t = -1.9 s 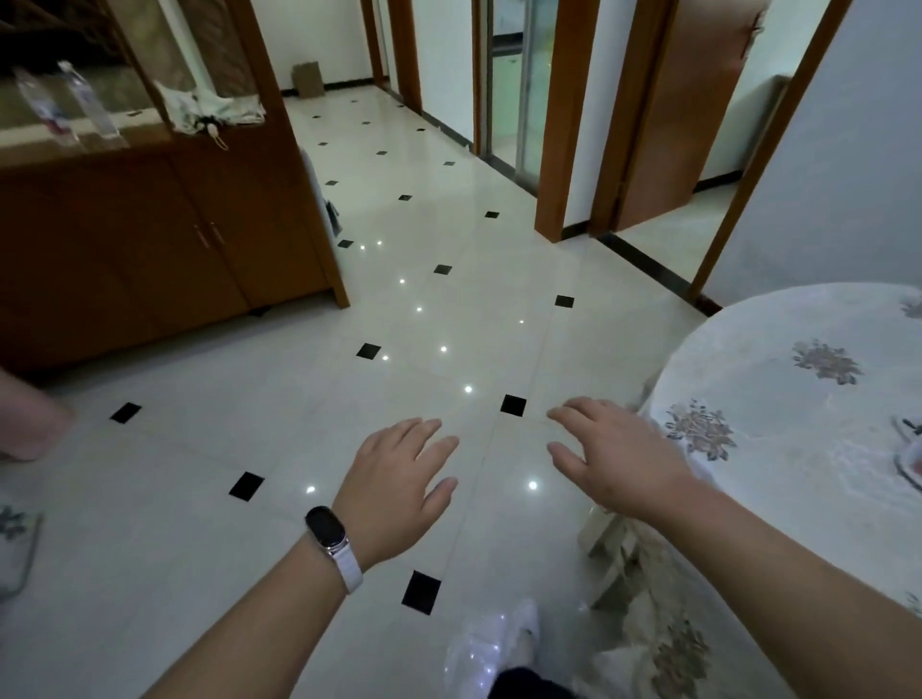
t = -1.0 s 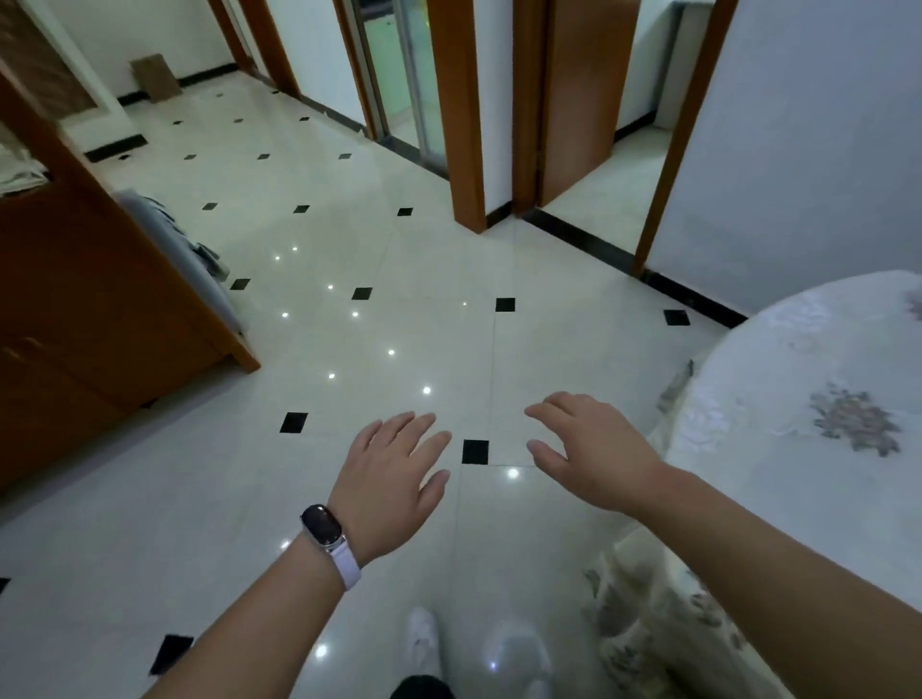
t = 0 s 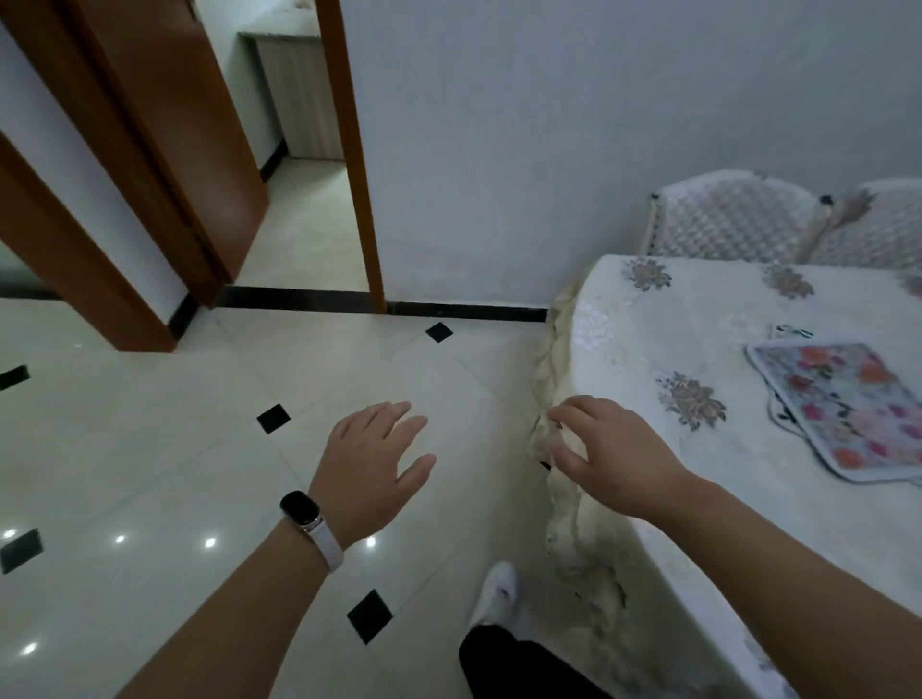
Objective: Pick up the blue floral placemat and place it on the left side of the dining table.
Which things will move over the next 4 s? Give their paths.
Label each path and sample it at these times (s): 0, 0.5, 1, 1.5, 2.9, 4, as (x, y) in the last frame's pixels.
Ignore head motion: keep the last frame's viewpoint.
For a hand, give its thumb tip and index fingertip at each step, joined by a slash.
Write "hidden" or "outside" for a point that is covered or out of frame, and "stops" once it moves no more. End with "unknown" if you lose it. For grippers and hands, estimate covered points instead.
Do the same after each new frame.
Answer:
blue floral placemat: (850, 408) (850, 408) (850, 408) (850, 408) (836, 412) (782, 449)
left hand: (426, 458)/(416, 431) (503, 319)/(496, 308) (654, 300)/(645, 298) (727, 310)/(733, 311) (758, 370)/(765, 364) (778, 376)/(797, 377)
right hand: (551, 441)/(548, 412) (590, 343)/(591, 331) (732, 339)/(739, 333) (789, 368)/(805, 379) (791, 407)/(799, 424) (802, 480)/(823, 488)

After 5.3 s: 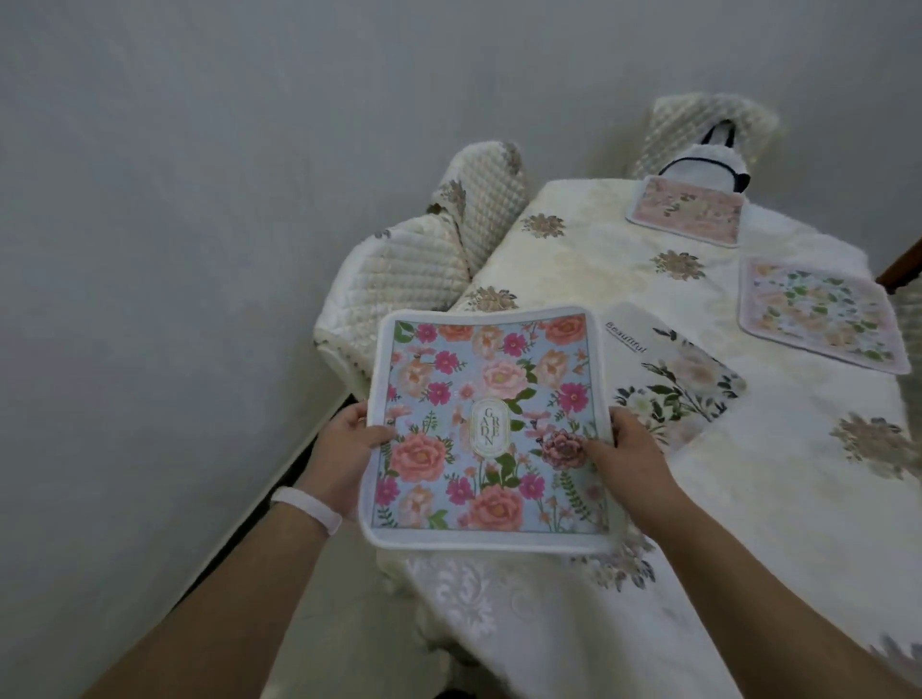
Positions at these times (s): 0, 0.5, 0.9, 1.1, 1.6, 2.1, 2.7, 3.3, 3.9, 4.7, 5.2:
blue floral placemat: (490, 427) (306, 449) (181, 393) (145, 355) (185, 291) (292, 216) (442, 204) (502, 224) (535, 223) (557, 243) (557, 251)
left hand: (396, 432)/(394, 417) (209, 483)/(201, 468) (88, 418)/(96, 404) (54, 373)/(65, 358) (123, 312)/(125, 300) (241, 219)/(247, 213) (406, 176)/(413, 170) (479, 183)/(487, 179) (527, 183)/(532, 180) (568, 202)/(574, 204) (556, 204)/(576, 204)
right hand: (581, 438)/(579, 419) (401, 431)/(404, 418) (269, 386)/(271, 369) (235, 352)/(233, 336) (239, 282)/(235, 262) (326, 207)/(331, 194) (455, 205)/(461, 198) (499, 232)/(502, 221) (526, 229)/(532, 222) (541, 243)/(545, 240) (526, 254)/(542, 265)

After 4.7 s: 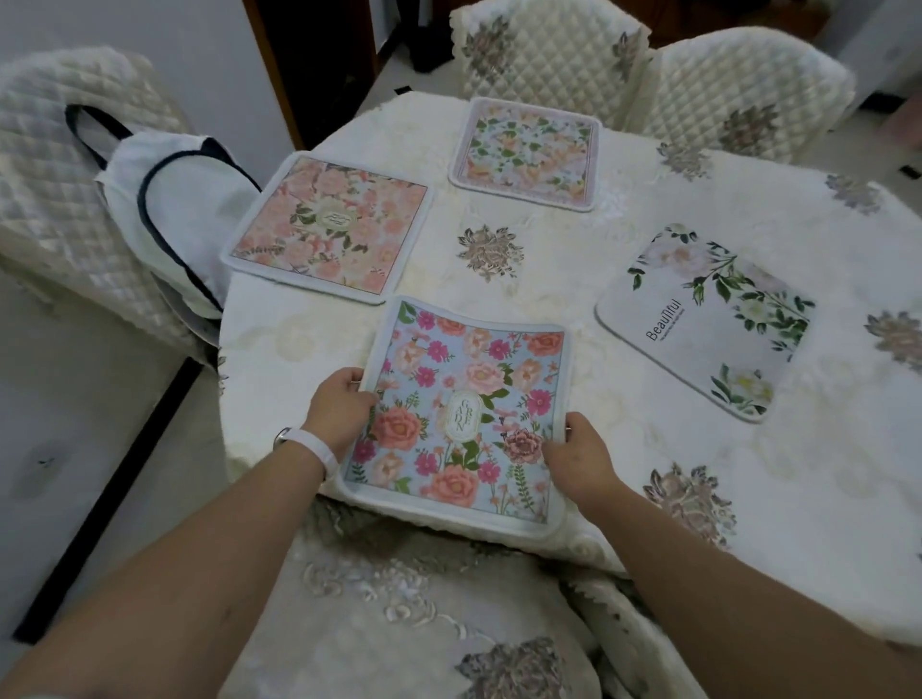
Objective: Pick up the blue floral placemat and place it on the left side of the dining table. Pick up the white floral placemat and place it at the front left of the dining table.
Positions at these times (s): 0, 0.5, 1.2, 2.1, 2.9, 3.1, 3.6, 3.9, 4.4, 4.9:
blue floral placemat: (461, 417) (464, 417) (468, 416) (486, 407) stops
left hand: (373, 394)/(379, 383) (377, 419)/(369, 380) (384, 503)/(374, 416) (431, 439)/(422, 409) (781, 553)/(721, 484) (832, 574)/(781, 502) (896, 556)/(831, 489) outside outside outside
right hand: (542, 435)/(545, 427) (547, 465)/(563, 432) (512, 540)/(543, 452) (582, 475)/(594, 444) (882, 545)/(847, 476) outside/(891, 491) outside outside outside outside

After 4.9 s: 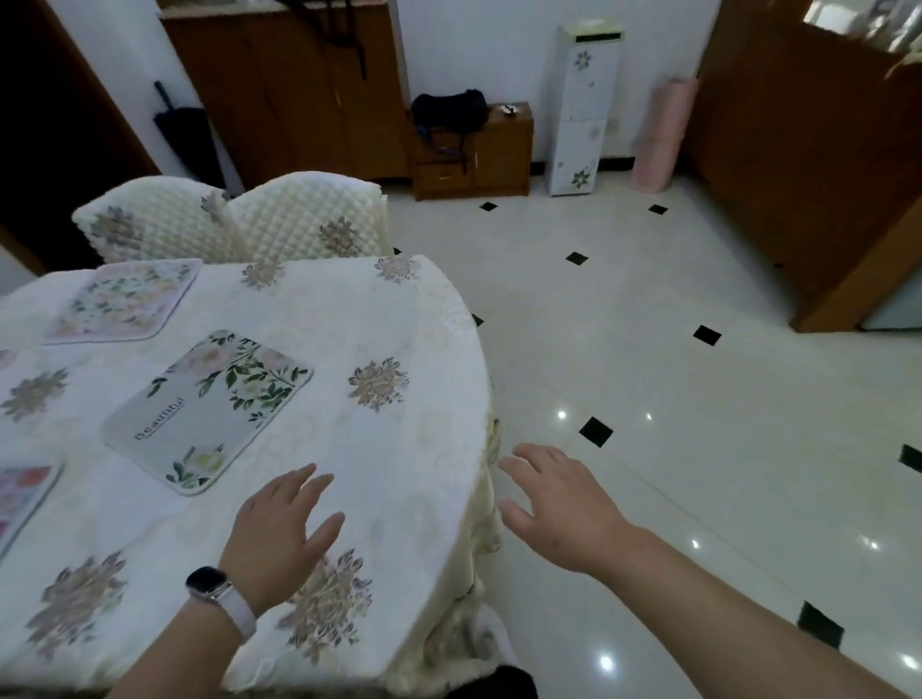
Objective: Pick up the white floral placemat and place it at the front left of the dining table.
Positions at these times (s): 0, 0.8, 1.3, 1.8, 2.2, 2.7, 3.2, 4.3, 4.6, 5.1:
white floral placemat printed "Beautiful": (209, 408) (213, 397) (207, 389) (205, 387) (205, 382) (228, 369) (296, 311) (578, 155) (573, 149) (530, 92)
left hand: (339, 514)/(328, 482) (197, 462)/(185, 461) (167, 492)/(145, 504) (163, 460)/(158, 463) (172, 455)/(165, 457) (198, 445)/(188, 440) (256, 387)/(247, 377) (526, 193)/(525, 182) (525, 185)/(519, 179) (489, 126)/(485, 120)
right hand: (504, 496)/(499, 458) (340, 344)/(342, 346) (285, 344)/(292, 353) (259, 345)/(271, 355) (260, 349)/(257, 350) (289, 332)/(285, 331) (365, 274)/(360, 272) (632, 159)/(629, 155) (625, 150)/(622, 147) (576, 90)/(573, 87)

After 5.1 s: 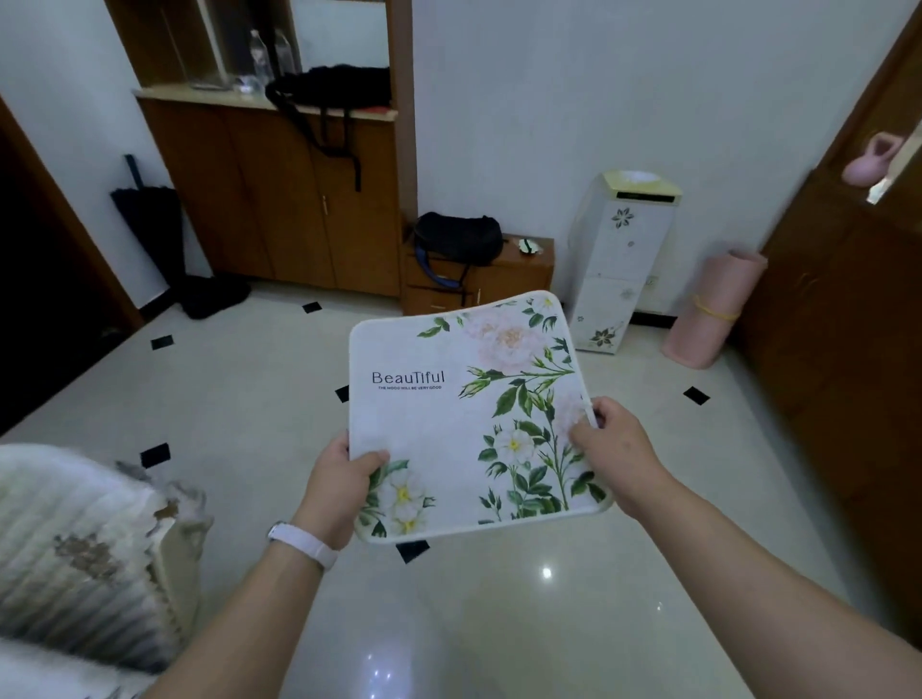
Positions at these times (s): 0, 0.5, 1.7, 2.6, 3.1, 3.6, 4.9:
white floral placemat printed "Beautiful": (474, 418) (404, 334) outside outside outside outside outside
left hand: (383, 456)/(380, 438) (334, 377)/(329, 362) outside outside outside outside (55, 635)/outside
right hand: (575, 427)/(570, 422) (479, 331)/(473, 326) (41, 332)/(28, 330) outside outside outside outside

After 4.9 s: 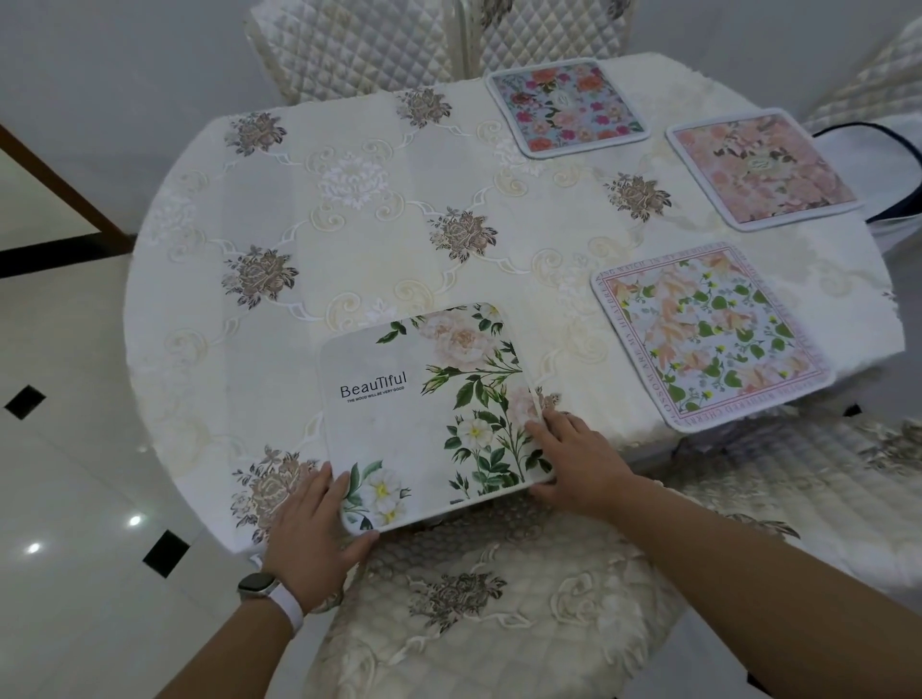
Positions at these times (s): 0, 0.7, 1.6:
left hand: (382, 534)/(345, 492) (385, 448)/(357, 404) outside
right hand: (529, 487)/(529, 421) (526, 388)/(518, 351) outside

